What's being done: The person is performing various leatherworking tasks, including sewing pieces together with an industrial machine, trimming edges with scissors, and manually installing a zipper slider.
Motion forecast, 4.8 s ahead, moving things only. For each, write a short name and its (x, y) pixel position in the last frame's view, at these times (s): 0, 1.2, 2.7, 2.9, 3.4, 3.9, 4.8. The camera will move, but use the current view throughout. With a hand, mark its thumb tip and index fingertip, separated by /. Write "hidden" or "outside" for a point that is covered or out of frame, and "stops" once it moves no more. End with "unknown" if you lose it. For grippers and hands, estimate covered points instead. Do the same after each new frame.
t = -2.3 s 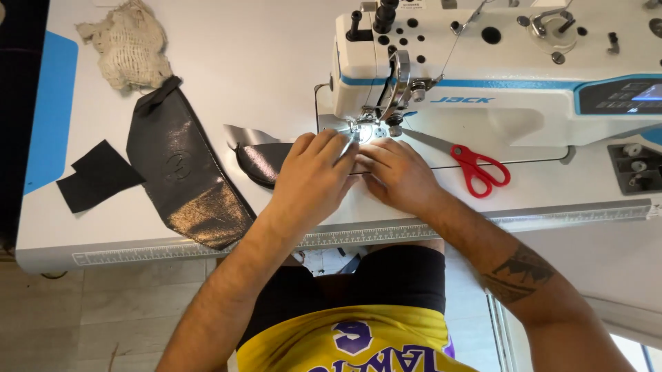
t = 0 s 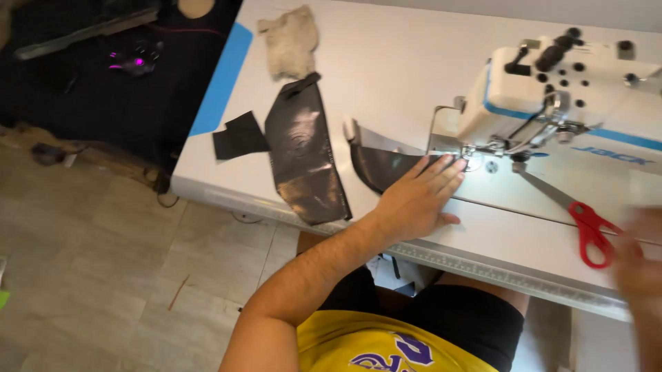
left hand: (464, 222)/(466, 174) (462, 226)/(461, 175) (461, 229)/(463, 176) (459, 228)/(461, 176) (455, 215)/(462, 177) (437, 200)/(456, 170) (428, 195)/(450, 180)
right hand: (555, 215)/(556, 208) (472, 181)/(475, 182) (515, 152)/(516, 143) (518, 141)/(517, 142) (515, 214)/(554, 188) (514, 204)/(561, 180) (477, 197)/(485, 179)

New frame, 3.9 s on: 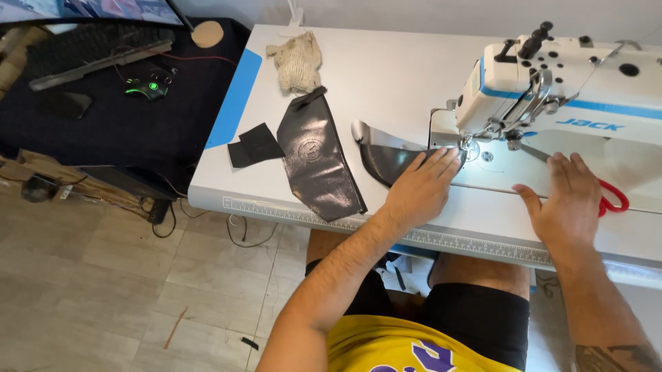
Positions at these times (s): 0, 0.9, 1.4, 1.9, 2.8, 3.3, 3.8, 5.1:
half-moon black leather piece with silver lining: (398, 164) (403, 166) (406, 160) (409, 159) (409, 162) (407, 164) (407, 164) (416, 165)
left hand: (445, 186)/(459, 158) (436, 186)/(454, 170) (452, 187)/(457, 171) (464, 192)/(461, 170) (467, 195)/(461, 172) (470, 193)/(463, 169) (462, 184)/(461, 167) (440, 185)/(444, 176)
right hand: (515, 184)/(552, 159) (480, 182)/(485, 166) (467, 184)/(469, 164) (482, 174)/(499, 153) (481, 176)/(496, 155) (475, 178)/(486, 163) (478, 175)/(486, 164) (462, 190)/(461, 178)

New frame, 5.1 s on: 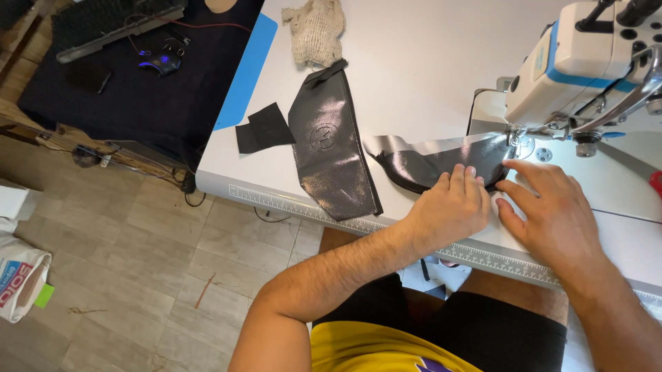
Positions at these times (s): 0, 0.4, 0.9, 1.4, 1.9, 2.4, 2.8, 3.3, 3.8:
half-moon black leather piece with silver lining: (445, 162) (444, 161) (448, 164) (449, 164) (449, 163) (450, 159) (451, 156) (454, 155) (458, 152)
left hand: (472, 188)/(479, 178) (468, 192)/(477, 180) (471, 188)/(483, 180) (465, 194)/(476, 186) (465, 195)/(474, 183) (474, 188)/(482, 175) (463, 189)/(483, 170) (462, 188)/(480, 173) (467, 184)/(486, 167)
right hand: (500, 199)/(500, 183) (500, 198)/(499, 184) (502, 195)/(501, 182) (502, 200)/(506, 170) (501, 198)/(507, 164) (499, 201)/(501, 179) (504, 197)/(500, 181) (509, 195)/(505, 173) (510, 189)/(511, 162)

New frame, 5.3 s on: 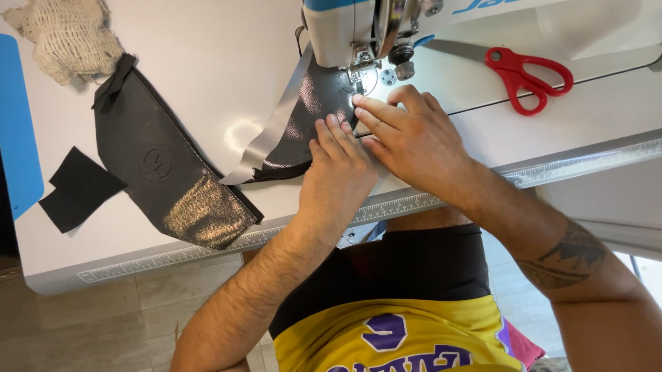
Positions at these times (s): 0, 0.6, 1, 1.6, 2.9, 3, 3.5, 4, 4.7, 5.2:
half-moon black leather piece with silver lining: (308, 116) (311, 109) (314, 108) (317, 97) (316, 93) (314, 95) (316, 96) (313, 88) stops
left hand: (339, 151)/(347, 127) (325, 158)/(330, 131) (328, 161)/(336, 137) (333, 154)/(342, 126) (336, 153)/(345, 126) (329, 152)/(339, 128) (336, 159)/(344, 138) (338, 149)/(346, 124) (337, 165)/(348, 142) (337, 163)/(349, 140)
right hand: (365, 138)/(355, 110) (366, 141)/(357, 121) (364, 144)/(352, 120) (364, 139)/(353, 107) (367, 136)/(351, 116) (368, 139)/(353, 123) (367, 140)/(353, 125) (367, 133)/(352, 108) (367, 142)/(354, 125) (367, 135)/(355, 116)

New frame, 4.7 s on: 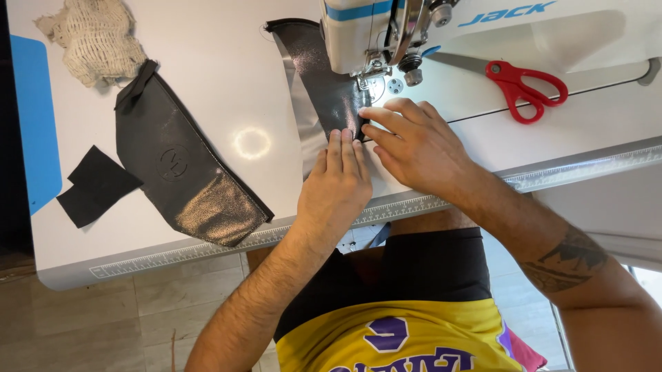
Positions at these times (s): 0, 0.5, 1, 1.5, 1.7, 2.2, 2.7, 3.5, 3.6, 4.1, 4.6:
half-moon black leather piece with silver lining: (327, 93) (325, 89) (325, 89) (322, 86) (322, 86) (317, 83) (313, 78) (308, 76) (310, 76) (310, 70) (309, 68)
left hand: (346, 166)/(357, 144) (346, 165)/(358, 143) (356, 172)/(367, 148) (347, 176)/(334, 145) (373, 181)/(356, 133) (371, 171)/(360, 140) (379, 163)/(365, 131) (390, 167)/(367, 130) (387, 167)/(367, 129) (380, 179)/(357, 142) (374, 159)/(355, 125)
right hand: (375, 145)/(363, 129) (376, 138)/(364, 120) (375, 144)/(365, 130) (372, 148)/(363, 132) (371, 150)/(361, 129) (370, 146)/(360, 119) (374, 141)/(365, 117) (376, 136)/(362, 110) (377, 136)/(364, 110) (376, 144)/(362, 126) (376, 148)/(363, 125)

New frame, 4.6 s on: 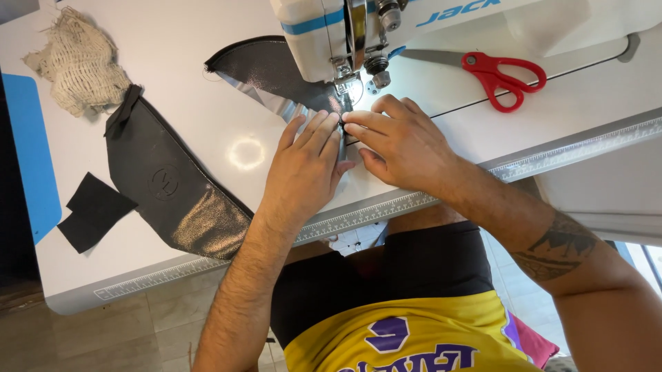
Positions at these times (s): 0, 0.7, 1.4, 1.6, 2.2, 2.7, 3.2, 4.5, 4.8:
half-moon black leather piece with silver lining: (286, 80) (278, 75) (273, 74) (271, 69) (268, 68) (267, 64) (293, 70) (353, 173) (359, 165)
left hand: (358, 162)/(337, 130) (350, 142)/(333, 118) (348, 138)/(334, 114) (345, 133)/(333, 108) (345, 131)/(333, 104) (337, 122)/(330, 102) (244, 52)/(243, 58) (342, 207)/(338, 188) (361, 158)/(334, 116)
right hand: (361, 150)/(346, 130) (359, 148)/(345, 118) (359, 145)/(351, 119) (358, 145)/(350, 118) (360, 138)/(356, 118) (361, 136)/(358, 117) (365, 137)/(362, 122) (377, 134)/(370, 130) (366, 145)/(354, 124)

